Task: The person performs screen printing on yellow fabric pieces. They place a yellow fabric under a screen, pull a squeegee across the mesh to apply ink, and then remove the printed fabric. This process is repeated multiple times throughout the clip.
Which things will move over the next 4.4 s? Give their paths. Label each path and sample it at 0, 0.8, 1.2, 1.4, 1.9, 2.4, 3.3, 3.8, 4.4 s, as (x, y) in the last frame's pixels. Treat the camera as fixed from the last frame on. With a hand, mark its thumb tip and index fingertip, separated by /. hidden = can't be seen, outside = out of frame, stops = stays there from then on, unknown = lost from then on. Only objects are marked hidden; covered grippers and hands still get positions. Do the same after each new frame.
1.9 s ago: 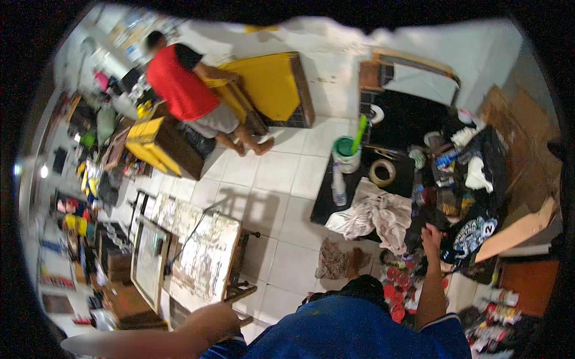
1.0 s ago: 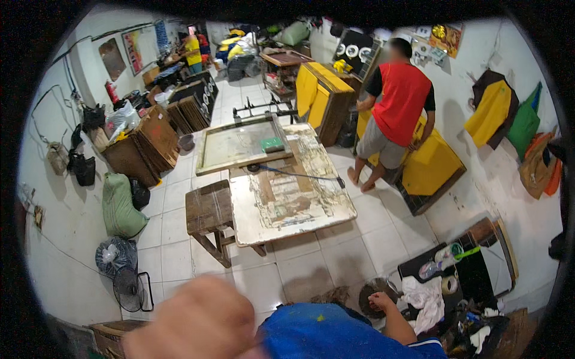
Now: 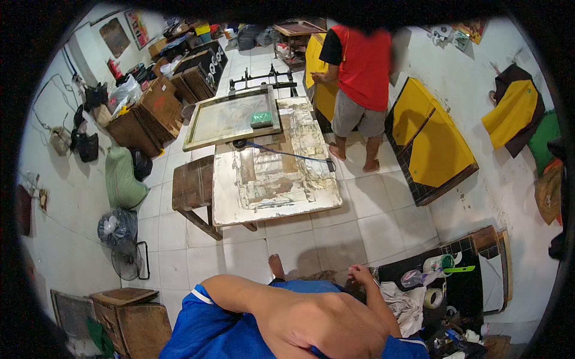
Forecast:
left hand: outside (225, 298)/(253, 310) (251, 334)/(276, 347) outside outside (306, 353)/outside (197, 229)/(215, 254) (279, 276)/(327, 297) (316, 222)/(311, 221)
right hand: (350, 267)/(349, 269) (336, 278)/(337, 281) (336, 291)/(335, 293) (345, 294)/(344, 296) (349, 295)/(350, 298) (345, 289)/(343, 290) (332, 280)/(331, 281) (341, 286)/(341, 286) (346, 280)/(346, 282)

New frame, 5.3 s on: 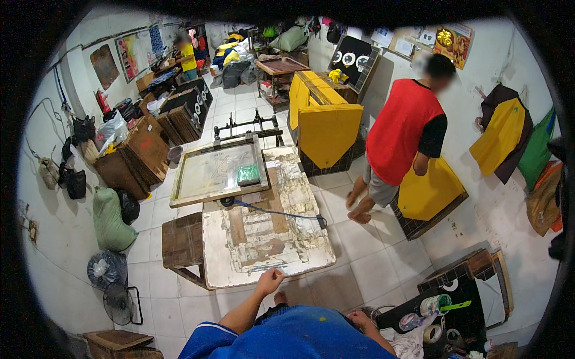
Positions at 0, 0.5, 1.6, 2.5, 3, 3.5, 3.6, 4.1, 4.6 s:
left hand: (283, 276)/(278, 277) (279, 271)/(276, 272) (274, 265)/(274, 268) stops
right hand: (347, 316)/(348, 319) (345, 325)/(344, 327) (336, 319)/(337, 321) (339, 320)/(339, 322) (336, 321)/(337, 322) (334, 319)/(335, 321) stops

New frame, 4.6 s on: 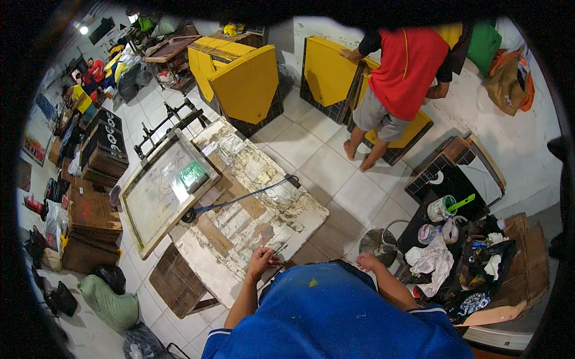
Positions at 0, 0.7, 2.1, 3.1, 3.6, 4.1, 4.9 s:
left hand: (271, 250)/(272, 252) (269, 249)/(271, 251) (291, 300)/(289, 302) (258, 315)/(258, 316) (276, 315)/(273, 315) (269, 317)/(268, 317) (271, 301)/(271, 301)
right hand: (354, 261)/(356, 262) (357, 263)/(357, 264) (368, 266)/(369, 267) (364, 299)/(367, 302) (353, 254)/(357, 253) (369, 221)/(369, 223) (378, 233)/(376, 231)

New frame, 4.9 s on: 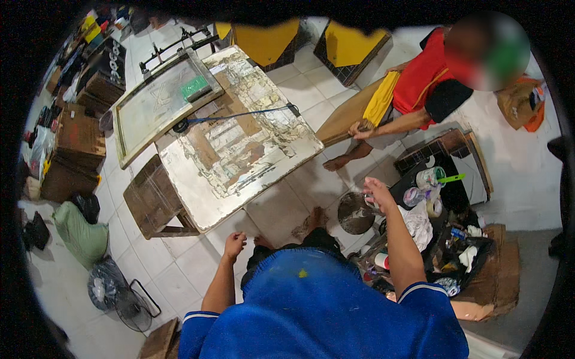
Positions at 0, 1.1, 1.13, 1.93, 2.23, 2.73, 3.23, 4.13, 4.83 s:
stack of boards with yellow fabric: hidden (353, 143) (352, 141) (326, 160) (328, 189) (337, 204) (316, 228) (232, 279) (170, 296)
left hand: (244, 233)/(244, 234) (323, 181)/(339, 183) (323, 182)/(338, 183) (296, 214)/(306, 219) (291, 245)/(304, 250) (302, 243)/(303, 259) (265, 262)/(266, 270) (181, 293)/(184, 299) (144, 267)/(144, 268)
right hand: (367, 179)/(365, 180) (340, 152)/(363, 142) (341, 151)/(362, 141) (364, 130)/(362, 143) (351, 116)/(353, 138) (357, 147)/(367, 150) (371, 184)/(379, 183) (292, 253)/(300, 250) (238, 336)/(244, 339)

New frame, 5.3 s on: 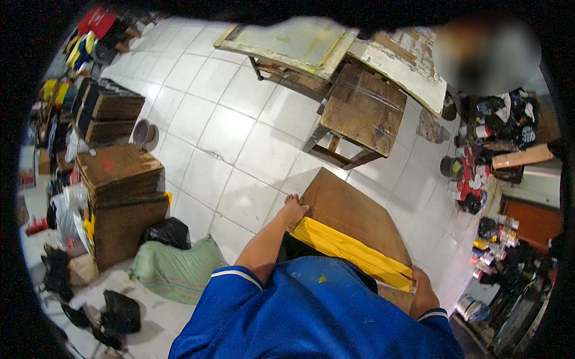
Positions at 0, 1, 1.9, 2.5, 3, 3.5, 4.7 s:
stack of boards with yellow fabric: (352, 238) (327, 154) (350, 148) stops
left hand: (308, 205)/(296, 203) (241, 118)/(245, 130) (336, 215)/(330, 215) (380, 216)/(372, 213) (416, 241)/(409, 241) (467, 228)/(461, 222) (435, 190)/(428, 192)
right hand: (410, 264)/(405, 270) (406, 188)/(398, 190) (427, 247)/(425, 245) (438, 266)/(434, 266) (463, 263)/(460, 261) (458, 283)/(454, 284) (485, 174)/(483, 175)

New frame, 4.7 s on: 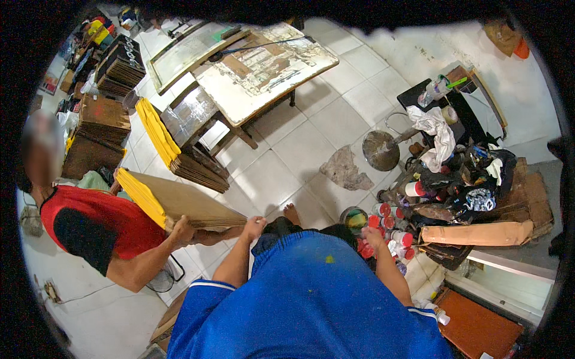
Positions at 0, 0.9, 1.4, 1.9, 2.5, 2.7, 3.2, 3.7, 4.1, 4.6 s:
left hand: (264, 218)/(261, 219) (278, 193)/(275, 199) (229, 194)/(229, 199) (239, 158)/(240, 164) (298, 167)/(295, 173) (314, 171)/(311, 173) (300, 129)/(296, 134) (267, 111)/(267, 114) (221, 80)/(222, 83) (197, 72)/(200, 77)
right hand: (361, 230)/(361, 232) (363, 113)/(364, 116) (328, 130)/(329, 133) (356, 144)/(357, 149) (375, 126)/(373, 127) (372, 115)/(370, 117) (378, 118)/(376, 122) (344, 72)/(342, 76) (281, 60)/(280, 64) (240, 63)/(241, 60)

